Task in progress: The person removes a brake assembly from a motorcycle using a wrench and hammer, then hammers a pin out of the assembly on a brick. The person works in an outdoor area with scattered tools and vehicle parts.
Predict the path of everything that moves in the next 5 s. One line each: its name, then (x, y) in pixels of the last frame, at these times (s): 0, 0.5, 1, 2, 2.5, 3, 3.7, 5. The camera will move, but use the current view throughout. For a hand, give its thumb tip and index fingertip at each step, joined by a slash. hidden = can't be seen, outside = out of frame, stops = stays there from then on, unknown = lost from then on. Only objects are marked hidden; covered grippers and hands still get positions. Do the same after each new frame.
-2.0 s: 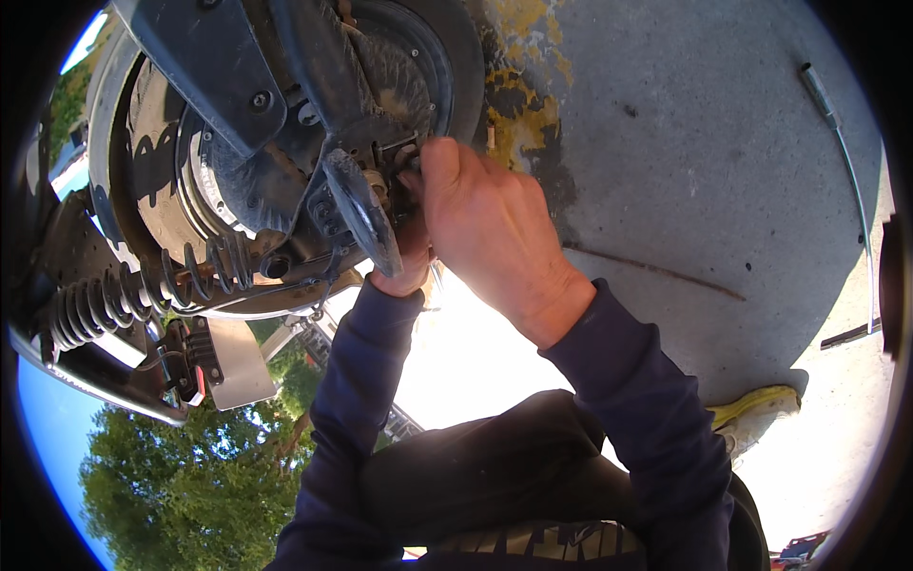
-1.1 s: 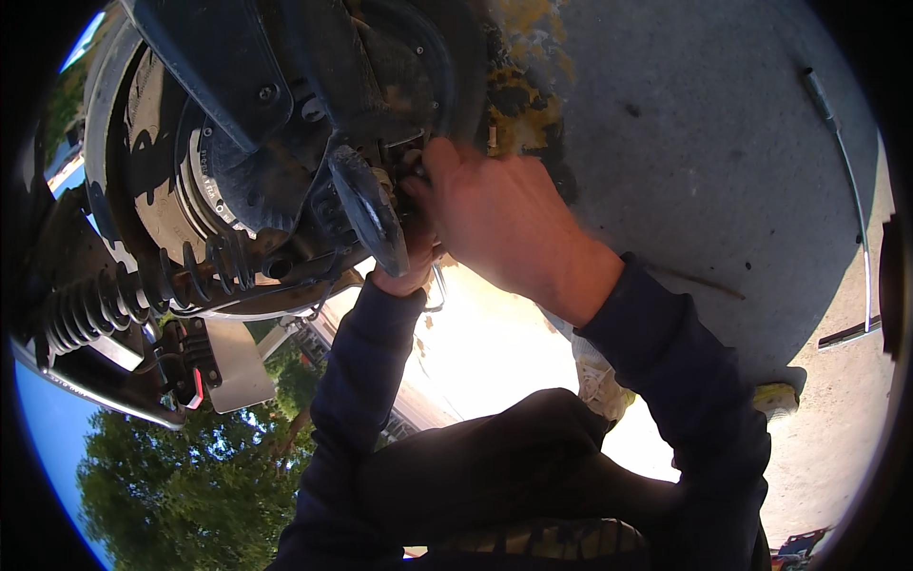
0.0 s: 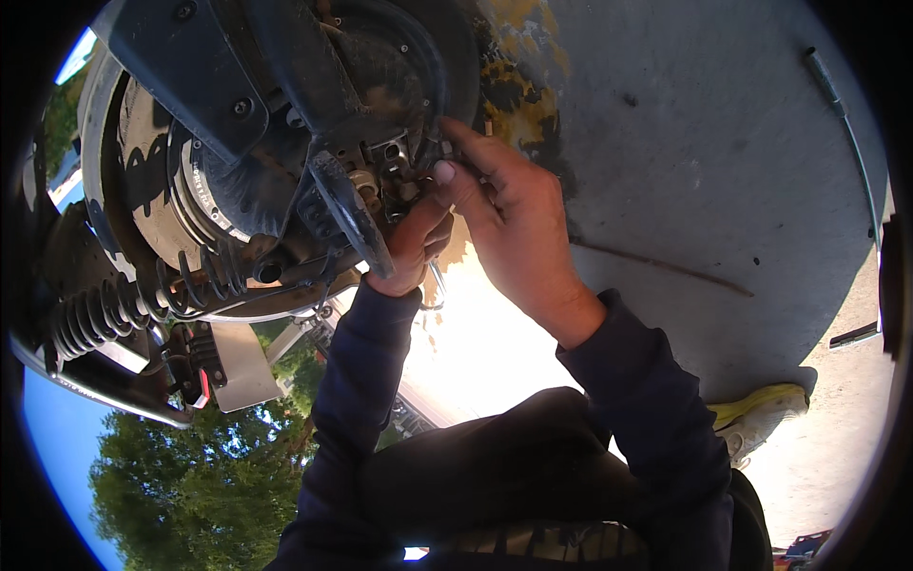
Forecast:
small metal bolt: (445, 150) (412, 168) (400, 159) hidden hidden hidden hidden (463, 282)
left hand: (445, 191)/(448, 183) (435, 200)/(426, 187) (439, 200)/(426, 164) (443, 191)/(435, 152) (442, 191)/(437, 153) (439, 191)/(436, 153) (434, 193)/(432, 157) (436, 222)/(415, 237)
right hand: (437, 175)/(442, 129) (421, 187)/(416, 135) (416, 189)/(425, 164) (420, 204)/(400, 150) (416, 189)/(413, 158) (422, 187)/(417, 155) (430, 209)/(415, 150) (485, 281)/(459, 259)

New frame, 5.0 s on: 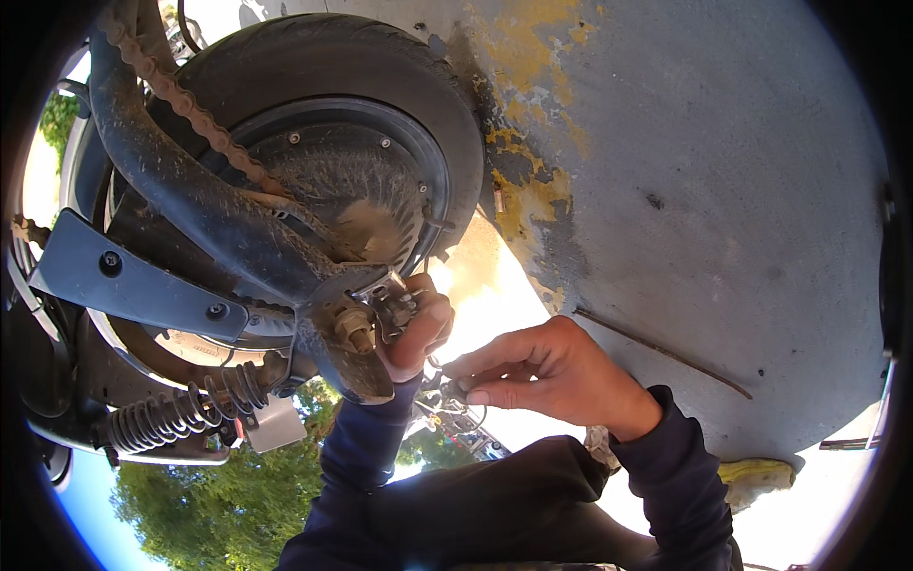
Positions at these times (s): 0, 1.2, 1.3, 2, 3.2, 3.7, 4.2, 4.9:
small metal bolt: (456, 388) (402, 280) (398, 284) hidden hidden (458, 291) (714, 284) (742, 293)
thin rusty metal rod: (666, 351) (666, 351) (666, 351) (666, 351) (666, 351) (666, 351) (666, 351) (680, 332)
left hand: (441, 303)/(421, 315) (441, 279)/(441, 241) (441, 277)/(441, 239) (456, 275)/(434, 227) (451, 286)/(425, 227) (450, 269)/(445, 269) (430, 254)/(429, 273) (463, 294)/(435, 254)
right hand: (476, 390)/(455, 363) (417, 292)/(414, 264) (417, 292)/(413, 266) (418, 302)/(402, 279) (426, 290)/(410, 274) (474, 300)/(472, 273) (712, 284)/(719, 273) (713, 367)/(721, 357)

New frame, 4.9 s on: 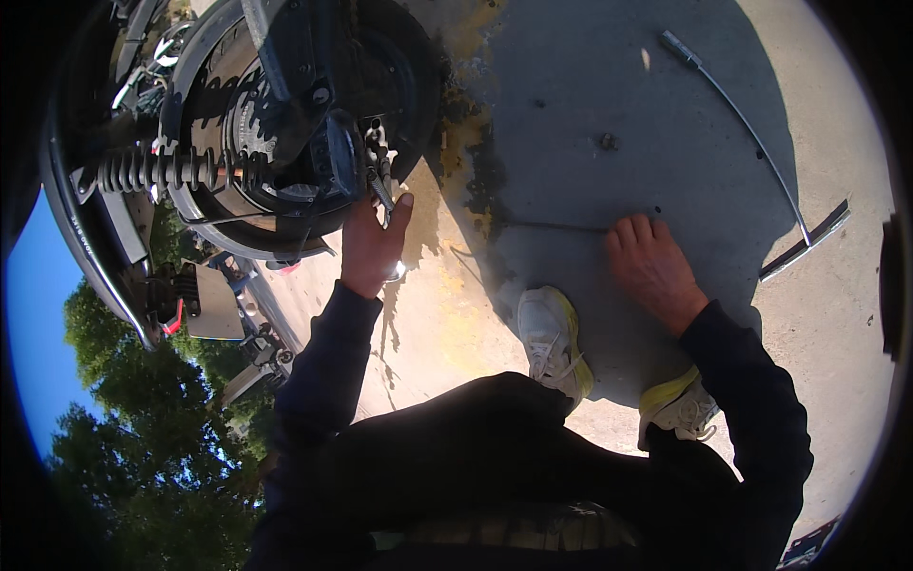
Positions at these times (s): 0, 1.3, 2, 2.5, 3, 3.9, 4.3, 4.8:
thin rusty metal rod: (585, 228) (475, 215) (397, 222) (364, 218) (352, 219) (345, 230) (352, 223) (353, 210)
left hand: (409, 199)/(389, 179) (307, 129)/(304, 93) (299, 137)/(296, 96) (305, 136)/(308, 94) (303, 139)/(319, 95) (303, 141)/(329, 101) (303, 143)/(335, 103) (313, 139)/(319, 111)
right hand: (623, 252)/(627, 240) (493, 233)/(489, 227) (410, 190)/(391, 189) (366, 210)/(367, 186) (357, 207)/(364, 187) (348, 226)/(367, 191) (352, 219)/(371, 189) (361, 209)/(366, 191)

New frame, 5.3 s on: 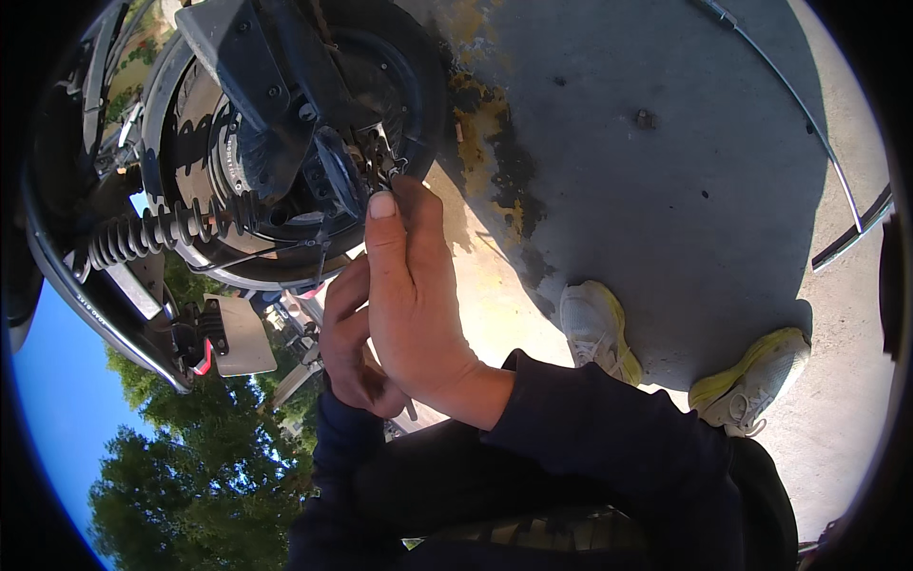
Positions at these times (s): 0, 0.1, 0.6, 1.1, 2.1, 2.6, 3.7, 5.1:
thin rusty metal rod: (405, 400) (406, 404) (384, 278) (391, 296) (386, 284) (391, 291) (367, 302) (367, 302)
chrome T-handle socket wrench: (809, 118) (809, 118) (809, 118) (804, 118) (759, 229) (538, 231) (539, 268) (522, 320)
left hand: (425, 351)/(389, 296) (427, 337)/(395, 274) (433, 320)/(399, 306) (416, 261)/(406, 256) (415, 254)/(354, 205) (405, 258)/(353, 209) (325, 292)/(445, 169) (308, 303)/(426, 170)
right hand: (382, 206)/(383, 196) (353, 207)/(382, 179) (761, 156)/(776, 116) (860, 229)/(871, 221) (838, 373)/(763, 339) (643, 309)/(647, 281) (652, 276)/(613, 250) (604, 422)/(630, 372)

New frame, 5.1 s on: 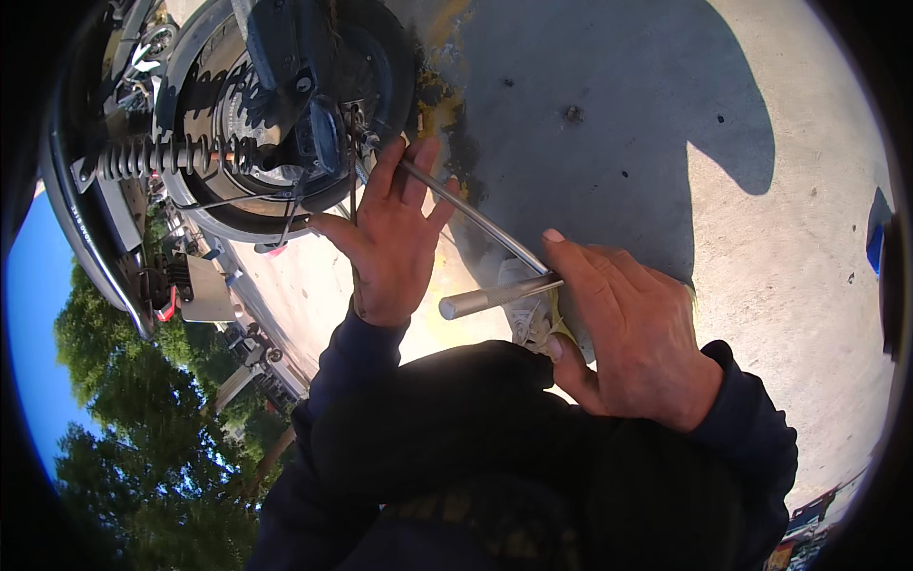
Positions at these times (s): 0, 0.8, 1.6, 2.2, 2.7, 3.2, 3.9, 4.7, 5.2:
chrome T-handle socket wrench: (468, 210) (468, 178) (476, 201) (482, 194) (473, 212) (474, 205) (480, 186) (470, 201) (486, 185)
left hand: (294, 223)/(400, 137) (296, 239)/(393, 148) (301, 228)/(399, 141) (304, 226)/(399, 135) (303, 220)/(401, 140) (308, 223)/(392, 135) (308, 216)/(397, 134) (316, 217)/(399, 132) (329, 217)/(402, 130)
right hand: (538, 314)/(555, 277) (574, 257)/(610, 250) (566, 274)/(590, 276) (593, 249)/(604, 303) (565, 290)/(591, 272) (554, 281)/(586, 264) (562, 290)/(591, 227) (564, 281)/(602, 261) (565, 271)/(580, 306)

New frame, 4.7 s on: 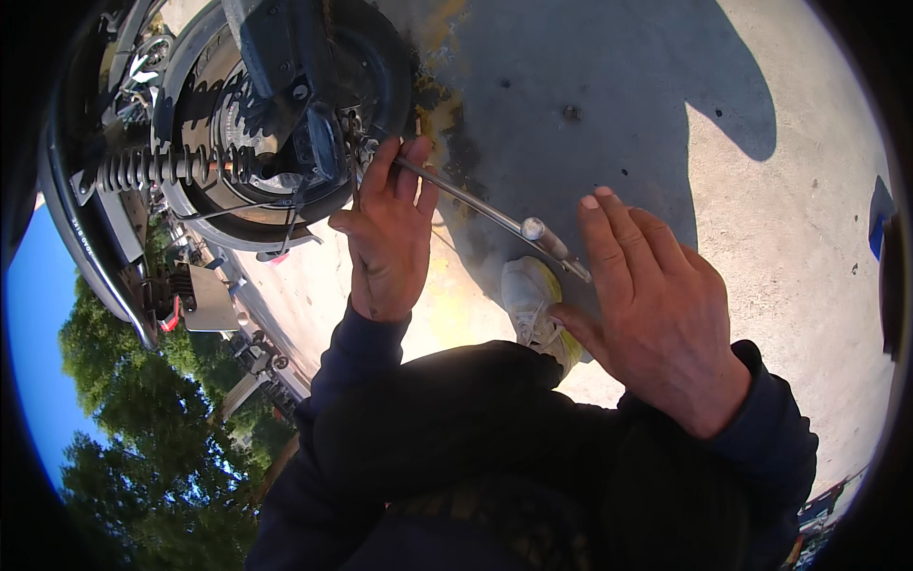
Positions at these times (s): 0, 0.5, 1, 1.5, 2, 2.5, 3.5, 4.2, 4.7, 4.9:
chrome T-handle socket wrench: (475, 201) (491, 184) (475, 220) (480, 214) (471, 198) (480, 209) (558, 80) (496, 180) (474, 201) (468, 196)
left hand: (318, 220)/(402, 131) (332, 220)/(405, 129) (332, 216)/(404, 133) (326, 217)/(403, 136) (341, 223)/(403, 139) (362, 205)/(397, 127) (368, 201)/(398, 130) (378, 197)/(397, 144) stops
right hand: (572, 282)/(609, 262) (572, 272)/(588, 307) (564, 300)/(577, 252) (581, 283)/(610, 245) (527, 264)/(505, 210) (531, 247)/(542, 167) (641, 100)/(640, 93) (567, 248)/(557, 209) (563, 255)/(525, 218) (551, 257)/(512, 209)

